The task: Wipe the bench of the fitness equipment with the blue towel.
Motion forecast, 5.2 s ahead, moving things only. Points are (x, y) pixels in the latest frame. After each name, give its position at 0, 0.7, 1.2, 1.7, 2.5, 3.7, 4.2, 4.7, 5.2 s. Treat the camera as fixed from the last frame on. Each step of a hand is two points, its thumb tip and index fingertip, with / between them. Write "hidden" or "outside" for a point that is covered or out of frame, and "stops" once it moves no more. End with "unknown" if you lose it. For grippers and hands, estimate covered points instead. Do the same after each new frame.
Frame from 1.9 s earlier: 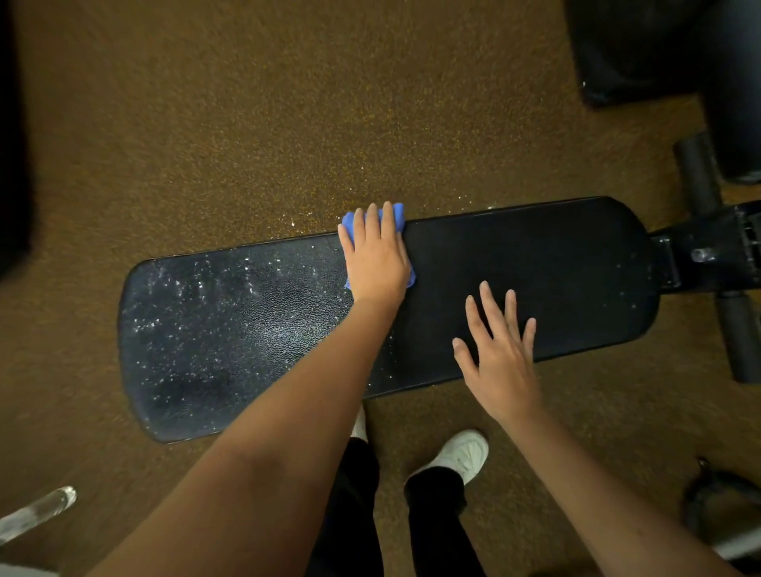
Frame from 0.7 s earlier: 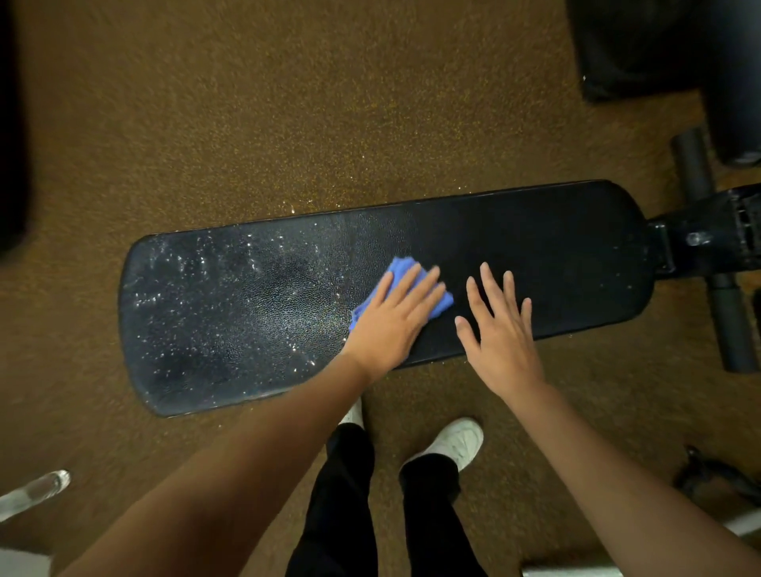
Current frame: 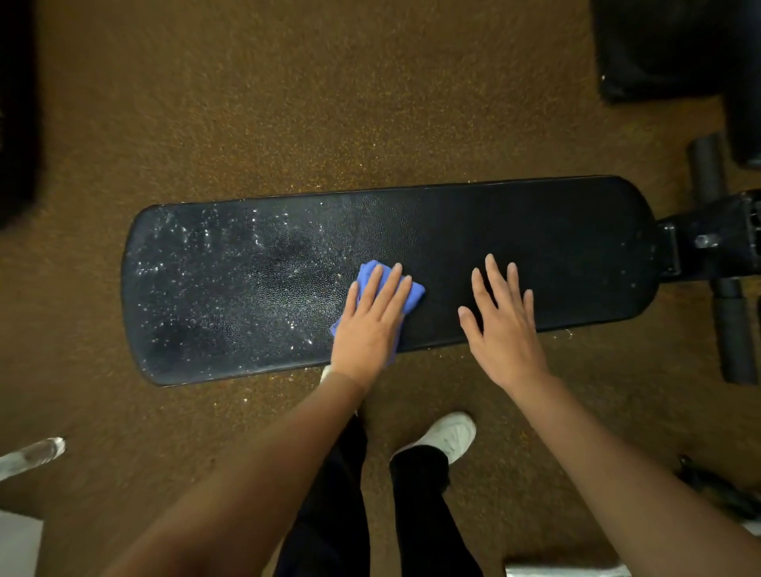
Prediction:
blue towel: (377, 305) (389, 289) (389, 262) (379, 224) (353, 215) (342, 215) (325, 224) (342, 250) (362, 253)
left hand: (390, 322)/(402, 279) (407, 296)/(403, 261) (415, 268)/(412, 235) (400, 233)/(408, 198) (372, 212)/(370, 181) (355, 203)/(342, 175) (268, 244)/(264, 216) (274, 262)/(274, 235) (275, 266)/(274, 237)
right hand: (463, 307)/(475, 268) (461, 306)/(474, 268) (444, 314)/(456, 275) (437, 304)/(451, 265) (424, 294)/(436, 256) (388, 277)/(400, 233) (309, 246)/(311, 216) (339, 270)/(320, 238) (358, 270)/(343, 235)

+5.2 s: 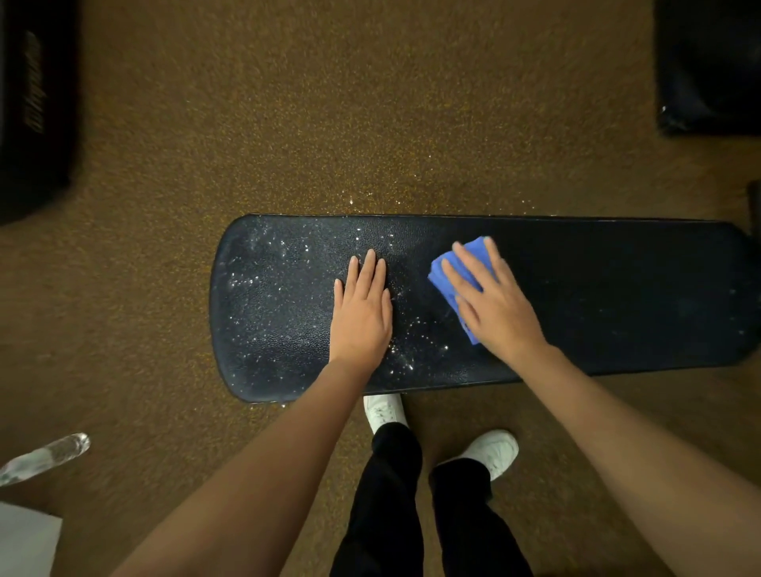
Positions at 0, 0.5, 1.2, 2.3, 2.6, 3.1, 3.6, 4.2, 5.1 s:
blue towel: (468, 281) (469, 302) (476, 343) (485, 359) (435, 370) (436, 370) (432, 370) (418, 365) (437, 301)
left hand: (384, 290)/(380, 258) (389, 308)/(380, 278) (388, 311)/(380, 278) (383, 344)/(378, 310) (377, 340)/(375, 310) (375, 344)/(375, 313) (367, 343)/(365, 311) (348, 329)/(350, 300) (342, 308)/(341, 277)
right hand: (462, 297)/(450, 261) (455, 326)/(449, 279) (477, 377)/(455, 329) (465, 388)/(472, 336) (425, 408)/(418, 354) (412, 399)/(425, 350) (398, 396)/(425, 349) (382, 392)/(410, 347) (395, 324)/(437, 279)

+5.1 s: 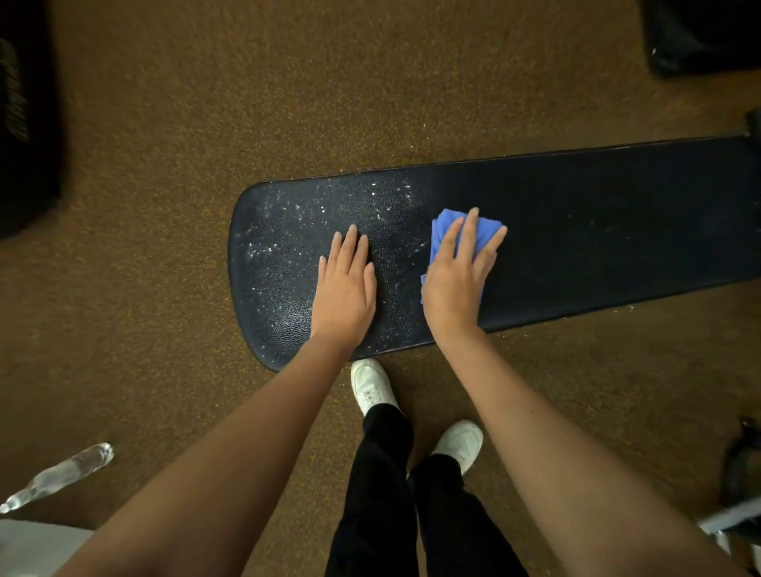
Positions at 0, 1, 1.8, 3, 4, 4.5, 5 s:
blue towel: (460, 249) (453, 221) (465, 187) (439, 186) (411, 182) (393, 187) (383, 189)
left hand: (368, 262)/(362, 233) (376, 250)/(367, 226) (370, 248)/(366, 224) (456, 198)/(451, 168) (423, 194)/(421, 165) (405, 199)/(402, 160) (395, 196)/(385, 158)
right hand: (420, 278)/(458, 226) (420, 254)/(444, 195) (430, 212)/(462, 158) (482, 223)/(492, 180) (477, 221)/(482, 181) (476, 219)/(482, 181) (474, 233)/(478, 190)

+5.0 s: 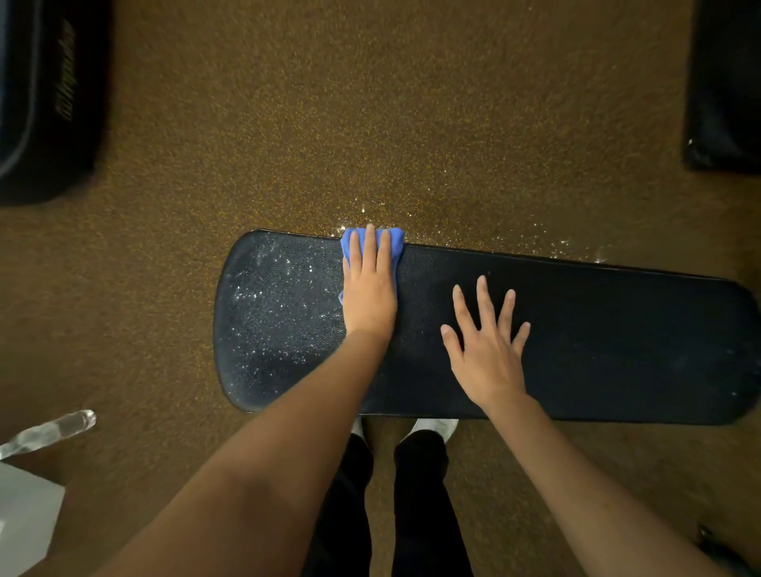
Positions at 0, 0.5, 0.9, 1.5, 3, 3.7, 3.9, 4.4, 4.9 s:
blue towel: (371, 261) (362, 271) (356, 264) (373, 311) (365, 376) (346, 371) (361, 378) (355, 362) (357, 327)
left hand: (381, 270)/(379, 232) (374, 284)/(370, 245) (368, 277)/(367, 237) (374, 334)/(399, 299) (365, 397)/(388, 359) (354, 388)/(355, 345) (369, 401)/(383, 357) (370, 378)/(377, 338) (370, 348)/(379, 311)
right hand: (445, 326)/(458, 284) (443, 329)/(456, 287) (437, 333)/(451, 291) (433, 337)/(446, 296) (421, 361)/(429, 317) (418, 367)/(426, 321) (414, 368)/(421, 322) (411, 368)/(419, 324) (405, 369)/(413, 323)

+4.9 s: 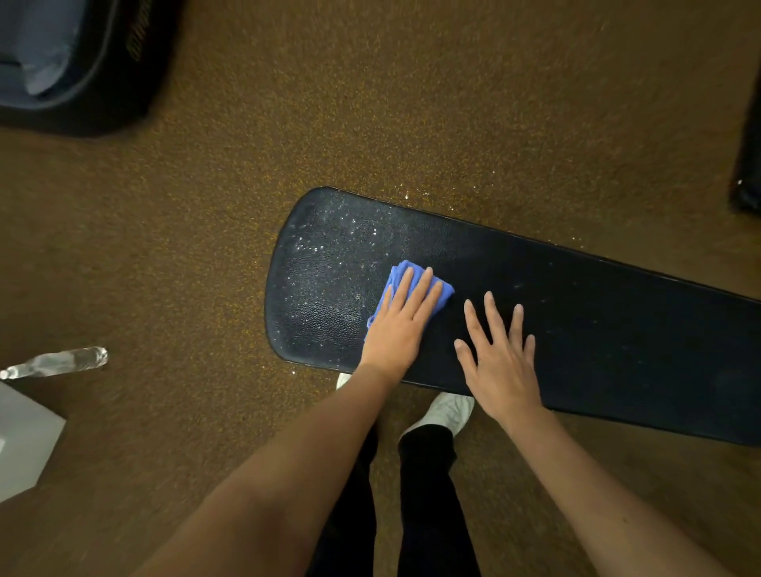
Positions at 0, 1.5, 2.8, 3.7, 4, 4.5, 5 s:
blue towel: (411, 295) (455, 255) (474, 248) (447, 227) (411, 231) (405, 222) (363, 204)
left hand: (421, 318)/(434, 284) (456, 274)/(473, 240) (371, 241)/(364, 215) (310, 239)/(301, 212) (302, 243)/(293, 217) (296, 248)/(286, 225) (295, 249)/(287, 226)
right hand: (457, 341)/(469, 299) (485, 338)/(502, 298) (455, 262)/(467, 227) (430, 243)/(443, 209) (401, 258)/(407, 211) (395, 249)/(400, 204) (359, 229)/(360, 182)

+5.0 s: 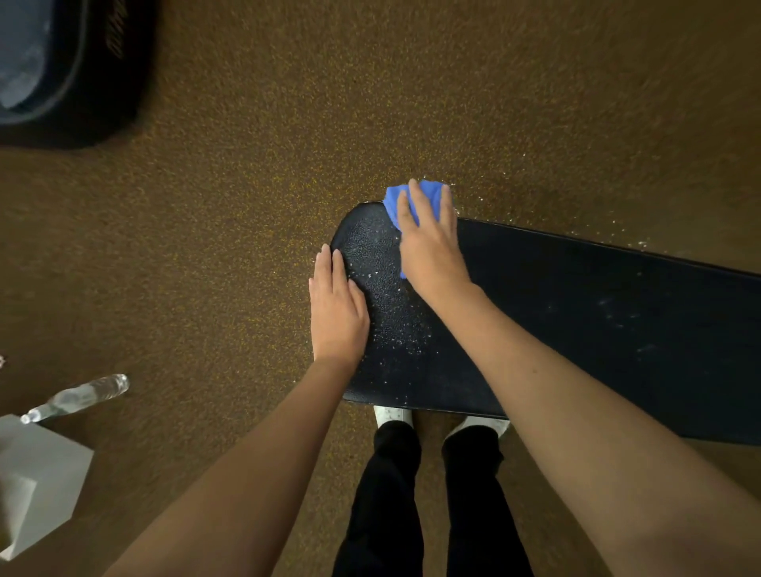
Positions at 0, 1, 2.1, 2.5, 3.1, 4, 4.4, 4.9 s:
blue towel: (417, 219) (466, 235) (394, 217) (383, 212) (359, 240) (397, 226) (420, 231) (438, 250)
left hand: (347, 279)/(334, 251) (350, 284)/(335, 253) (363, 297)/(342, 264) (359, 300)/(342, 268) (354, 310)/(335, 277) stops
right hand: (414, 247)/(413, 194) (455, 259)/(457, 213) (401, 238)/(377, 199) (394, 236)/(368, 202) (386, 265)/(345, 241) (414, 256)/(382, 220) (435, 263)/(405, 225) (433, 284)/(420, 242)

